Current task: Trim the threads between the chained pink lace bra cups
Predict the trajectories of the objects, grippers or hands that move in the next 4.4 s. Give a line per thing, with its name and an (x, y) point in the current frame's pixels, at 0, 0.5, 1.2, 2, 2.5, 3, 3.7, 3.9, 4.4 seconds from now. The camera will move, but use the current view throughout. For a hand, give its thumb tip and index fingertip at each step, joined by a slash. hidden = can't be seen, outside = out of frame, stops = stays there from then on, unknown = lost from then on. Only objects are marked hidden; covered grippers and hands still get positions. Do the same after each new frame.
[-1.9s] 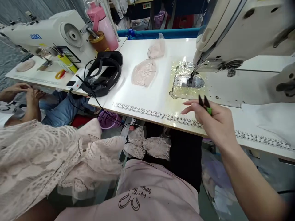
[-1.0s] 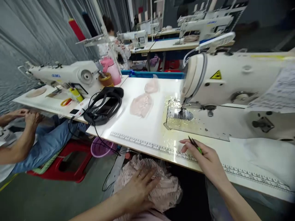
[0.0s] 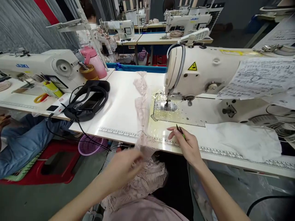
green thread snips: (180, 131) (161, 149) (134, 162) (141, 142) outside (135, 160) (140, 162) (137, 138) outside
chain of pink lace bra cups: (142, 114) (139, 115) (136, 116) (139, 111) (135, 123) (131, 117) (132, 113) (135, 111) (136, 118)
bunch of separated pink lace cups: hidden hidden hidden (125, 185) (108, 203) (111, 207) (115, 194) (118, 182) hidden
left hand: (141, 153)/(138, 154) (139, 162)/(135, 170) (129, 167)/(131, 175) (122, 166)/(126, 165) (132, 148)/(139, 148) (124, 169)/(129, 177) (127, 175)/(128, 169) (124, 159)/(128, 159) unknown
right hand: (175, 130)/(168, 130) (162, 149)/(154, 149) (133, 162)/(133, 173) (139, 142)/(138, 142) outside (137, 160)/(131, 161) (131, 158)/(127, 154) (137, 140)/(132, 137) outside

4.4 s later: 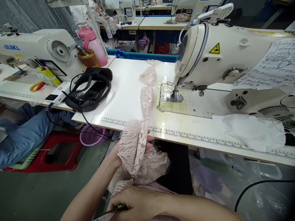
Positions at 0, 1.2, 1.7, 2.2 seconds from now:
green thread snips: (118, 209) (142, 146) (141, 146) (156, 147)
chain of pink lace bra cups: (146, 107) (141, 105) (142, 103) (143, 100)
bunch of separated pink lace cups: hidden (125, 179) (123, 177) (122, 174)
right hand: outside (143, 145)/(143, 154) (142, 147)/(155, 155) (144, 148)/(141, 143)

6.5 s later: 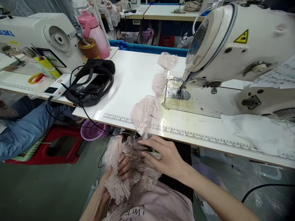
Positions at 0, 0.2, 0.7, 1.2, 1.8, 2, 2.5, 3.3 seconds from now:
green thread snips: (151, 150) (148, 129) (116, 209) (144, 147) (151, 149) (155, 146) (146, 137) (145, 136)
chain of pink lace bra cups: (154, 95) (155, 97) (153, 105) (147, 97) (148, 94) stops
bunch of separated pink lace cups: (116, 172) (119, 169) (130, 161) (121, 177) (117, 170) stops
left hand: (113, 161)/(118, 164) (123, 155)/(119, 160) (139, 141)/(147, 139) (129, 167)/(124, 176) unknown
right hand: (145, 149)/(138, 141) (150, 131)/(144, 127) outside (148, 145)/(144, 155) (141, 147)/(136, 146) (144, 151)/(141, 142) (148, 136)/(152, 149) (147, 136)/(152, 147)

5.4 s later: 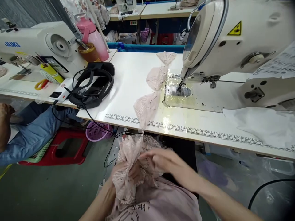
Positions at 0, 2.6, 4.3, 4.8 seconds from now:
green thread snips: hidden hidden (148, 121) (147, 132)
chain of pink lace bra cups: hidden (153, 92) (151, 95) (156, 100)
bunch of separated pink lace cups: hidden (126, 169) hidden (133, 157)
right hand: (150, 159)/(140, 165) (149, 163)/(136, 167) (151, 123)/(146, 120) unknown

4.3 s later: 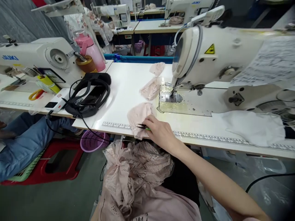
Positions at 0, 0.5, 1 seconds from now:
green thread snips: (144, 127) (144, 138) (143, 153)
chain of pink lace bra cups: (147, 103) (151, 108) (143, 107)
bunch of separated pink lace cups: hidden (131, 165) (115, 189)

